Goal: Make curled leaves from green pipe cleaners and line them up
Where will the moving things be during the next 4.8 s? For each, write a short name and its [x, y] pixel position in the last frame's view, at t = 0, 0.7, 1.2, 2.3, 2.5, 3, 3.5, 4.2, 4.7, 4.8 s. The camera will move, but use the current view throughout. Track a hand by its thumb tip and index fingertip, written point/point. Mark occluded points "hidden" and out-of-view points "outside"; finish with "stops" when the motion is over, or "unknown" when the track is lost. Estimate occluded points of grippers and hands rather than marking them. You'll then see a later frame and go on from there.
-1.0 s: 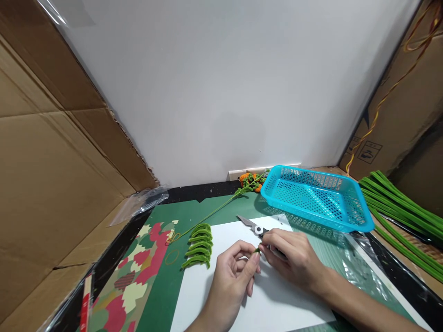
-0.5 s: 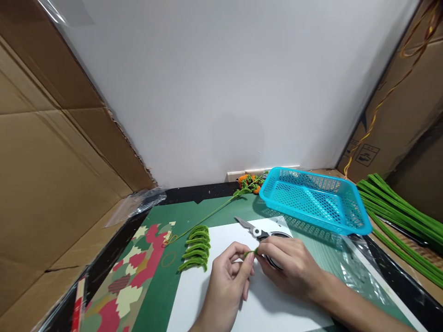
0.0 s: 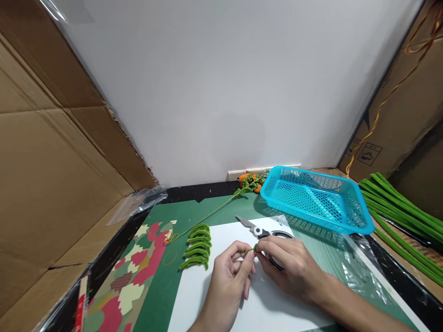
small green pipe cleaner piece: [255, 249] [252, 252] [252, 249] [256, 259] [256, 257] [253, 255] [255, 254] [252, 253] [256, 255] [256, 257]
left hand: [255, 249]/[254, 259] [258, 250]/[255, 260] [253, 246]/[254, 259] [251, 265]/[257, 271] [246, 264]/[257, 266] [254, 249]/[248, 262] [258, 250]/[252, 262] [258, 254]/[252, 259] [253, 254]/[254, 264] [251, 261]/[256, 270]
right hand: [262, 253]/[257, 258] [263, 255]/[259, 262] [262, 251]/[258, 253] [254, 257]/[261, 275] [253, 258]/[261, 275] [268, 260]/[256, 258] [268, 263]/[257, 258] [252, 255]/[257, 268] [255, 251]/[263, 265] [256, 254]/[262, 265]

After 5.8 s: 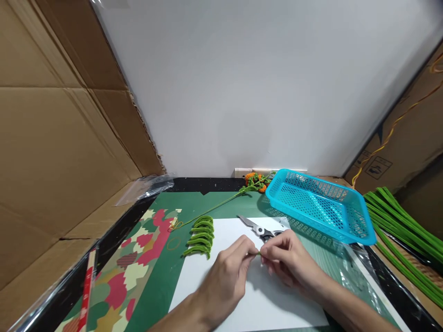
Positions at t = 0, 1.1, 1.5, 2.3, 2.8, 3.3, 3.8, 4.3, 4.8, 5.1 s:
small green pipe cleaner piece: [259, 254] [259, 249] [258, 243] [259, 245] [258, 242] [255, 246] stops
left hand: [253, 253]/[258, 264] [254, 254]/[256, 264] [256, 244]/[254, 260] [263, 249]/[253, 256] [259, 242]/[254, 252] [258, 251]/[252, 260] [260, 247]/[254, 253] [261, 249]/[251, 257] [261, 251]/[252, 258] [259, 250]/[249, 257]
right hand: [258, 249]/[263, 268] [260, 247]/[263, 266] [261, 243]/[260, 256] [261, 243]/[261, 258] [261, 241]/[259, 250] [264, 246]/[258, 248] [266, 249]/[258, 253] [265, 249]/[265, 259] stops

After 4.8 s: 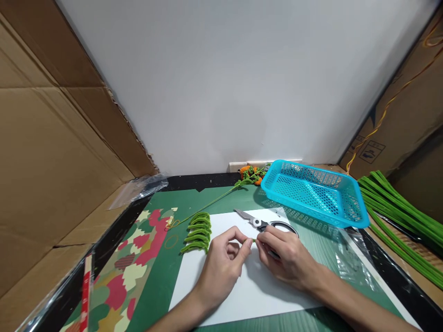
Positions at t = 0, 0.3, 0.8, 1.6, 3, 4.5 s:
small green pipe cleaner piece: [253, 241] [252, 241] [249, 241] [247, 235] [263, 248] [269, 269]
black and white scissors: [257, 223] [257, 223] [257, 223] [257, 223] [290, 213] [283, 268]
left hand: [257, 244]/[248, 251] [255, 243]/[245, 251] [256, 243]/[251, 247] [249, 235]/[253, 237] [264, 249]/[266, 251] [274, 270]/[254, 249]
right hand: [260, 241]/[258, 250] [259, 245]/[258, 251] [261, 242]/[255, 245] [254, 243]/[259, 221] [275, 232]/[282, 215] [284, 264]/[277, 264]

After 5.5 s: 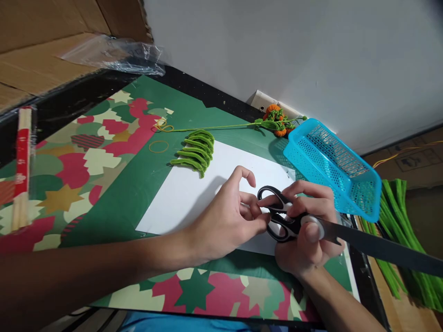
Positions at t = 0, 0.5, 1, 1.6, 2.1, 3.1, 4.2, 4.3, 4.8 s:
small green pipe cleaner piece: [267, 214] [264, 213] [272, 205] [265, 197] [272, 204] [263, 204] [269, 211] [271, 217] [288, 222]
black and white scissors: [311, 228] [309, 225] [324, 218] [316, 194] [312, 193] [317, 202] [330, 234] [337, 233] [365, 256]
left hand: [274, 220]/[256, 189] [266, 221]/[256, 201] [276, 208]/[274, 204] [261, 199]/[268, 200] [254, 205]/[275, 207] [261, 216]/[264, 220] [264, 231]/[268, 230] [269, 240]/[266, 241] [279, 232]/[282, 249]
right hand: [311, 223]/[288, 218] [306, 217]/[283, 212] [325, 210]/[301, 206] [319, 191]/[301, 191] [316, 190]/[296, 192] [287, 197]/[299, 197] [301, 211]/[316, 218] [306, 213]/[318, 221] [329, 231]/[342, 237]

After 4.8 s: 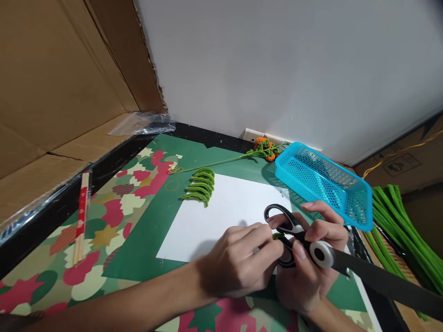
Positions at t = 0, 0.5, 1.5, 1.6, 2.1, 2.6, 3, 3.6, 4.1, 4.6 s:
small green pipe cleaner piece: [278, 237] [277, 233] hidden hidden hidden [273, 232] [266, 230] [262, 217] [258, 207] [254, 200]
black and white scissors: [320, 255] [317, 268] [312, 267] [312, 259] [316, 245] [313, 259] [305, 250] [296, 238] [288, 202] [258, 191]
left hand: [271, 246]/[277, 262] [268, 244]/[279, 255] [268, 241]/[279, 249] [270, 239]/[278, 248] [270, 243]/[277, 248] [280, 234]/[274, 234] [272, 231]/[270, 243] [265, 221]/[268, 227] [260, 209]/[265, 212] [256, 200]/[256, 205]
right hand: [297, 238]/[307, 242] [293, 244]/[307, 257] [291, 245]/[296, 251] [299, 242]/[299, 247] [300, 231]/[302, 237] [304, 246]/[300, 247] [300, 239]/[294, 238] [285, 232]/[282, 237] [277, 200]/[287, 184] [271, 215]/[270, 188]

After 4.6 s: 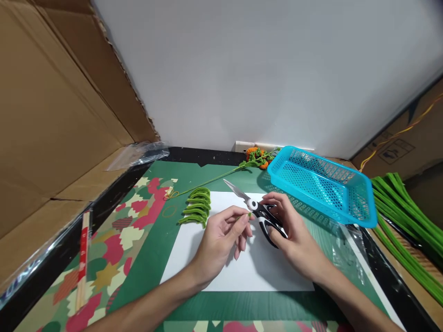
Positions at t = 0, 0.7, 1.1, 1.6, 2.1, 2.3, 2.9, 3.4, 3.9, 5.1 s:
black and white scissors: [253, 205] [270, 199] [255, 215] [251, 213] [249, 212] [249, 213] [252, 214] [250, 216] [252, 215] [252, 219]
left hand: [251, 215]/[253, 220] [255, 217]/[251, 219] [260, 230]/[258, 230] [264, 235]/[257, 229] [259, 235]/[248, 235] [260, 239]/[244, 238] [255, 253]/[249, 254] [245, 252]/[246, 264] [248, 250]/[250, 255] [240, 252]/[253, 259]
right hand: [269, 228]/[264, 200] [256, 231]/[262, 204] [249, 244]/[252, 217] [264, 241]/[252, 208] [266, 236]/[251, 207] [268, 238]/[251, 208] [258, 239]/[253, 210] [260, 242]/[251, 212] [266, 239]/[256, 209] [259, 247]/[253, 211]

